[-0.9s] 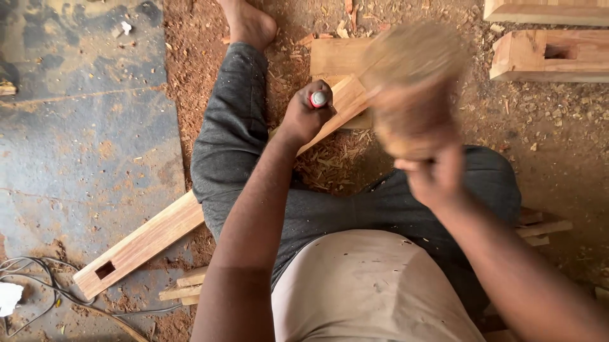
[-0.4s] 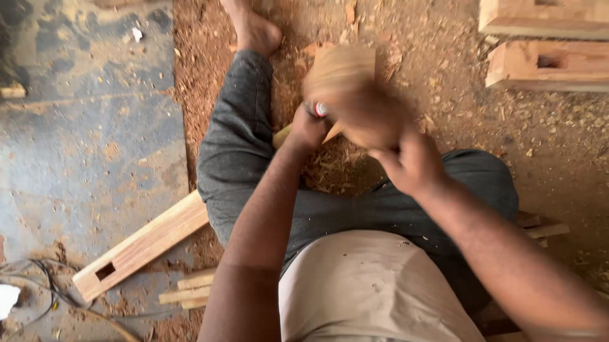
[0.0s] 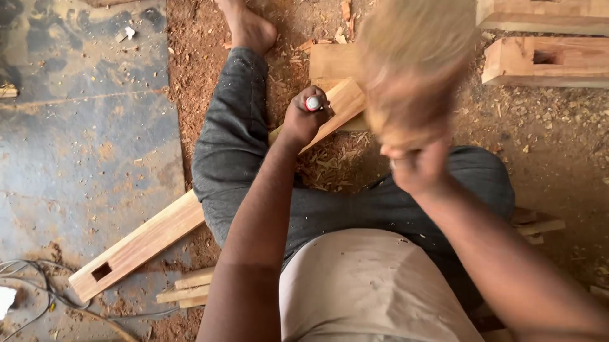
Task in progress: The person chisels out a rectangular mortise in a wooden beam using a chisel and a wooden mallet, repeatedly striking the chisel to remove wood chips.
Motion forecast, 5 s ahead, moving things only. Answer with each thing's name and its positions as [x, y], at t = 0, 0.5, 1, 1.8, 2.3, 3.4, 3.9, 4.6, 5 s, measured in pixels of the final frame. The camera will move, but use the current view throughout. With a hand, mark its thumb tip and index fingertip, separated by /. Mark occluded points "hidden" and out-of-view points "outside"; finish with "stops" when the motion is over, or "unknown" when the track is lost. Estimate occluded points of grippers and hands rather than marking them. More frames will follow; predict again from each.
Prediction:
wooden mallet: [416, 85] [420, 70] [339, 118] [422, 110] [362, 101] [350, 115] [359, 111] [351, 109] [357, 113]
red-handled chisel with metal cap: [312, 105] [310, 104] [314, 102] [321, 97] [328, 110] hidden [315, 111] [304, 105] [311, 114]
left hand: [329, 114]/[324, 107] [329, 114]/[322, 105] [324, 115]/[328, 105] [337, 110]/[335, 99] [344, 111]/[348, 99] [332, 117]/[336, 105] [334, 106]/[339, 94] [328, 102]/[330, 89] [334, 110]/[333, 104]
right hand: [403, 138]/[397, 125] [405, 127]/[391, 115] [358, 150]/[375, 112] [432, 162]/[431, 144] [386, 145]/[403, 123] [376, 151]/[390, 139] [383, 154]/[388, 155] [384, 147]/[395, 144] [382, 156]/[384, 151]

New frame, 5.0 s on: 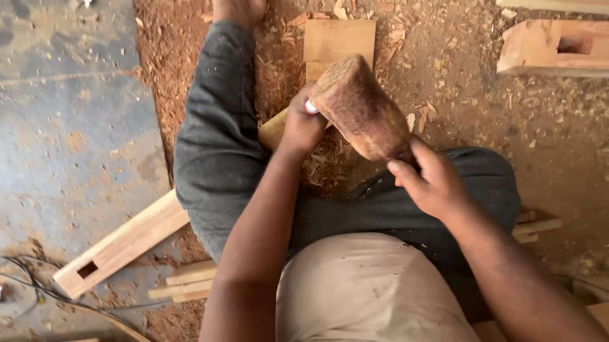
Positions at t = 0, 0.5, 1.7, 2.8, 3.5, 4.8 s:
wooden mallet: [364, 114] [423, 144] [436, 135] [443, 139] [338, 111] [425, 126]
red-handled chisel with metal cap: [311, 107] [311, 101] [322, 112] [303, 94] hidden [281, 84]
left hand: [337, 104]/[336, 97] [315, 94]/[313, 83] [345, 115]/[339, 103] [317, 105]/[317, 87] [305, 110]/[306, 109] [299, 91]/[287, 64]
right hand: [391, 165]/[392, 156] [429, 184]/[425, 183] [446, 179]/[434, 179] [441, 184]/[443, 180] [368, 149]/[383, 126] [426, 159]/[420, 161]

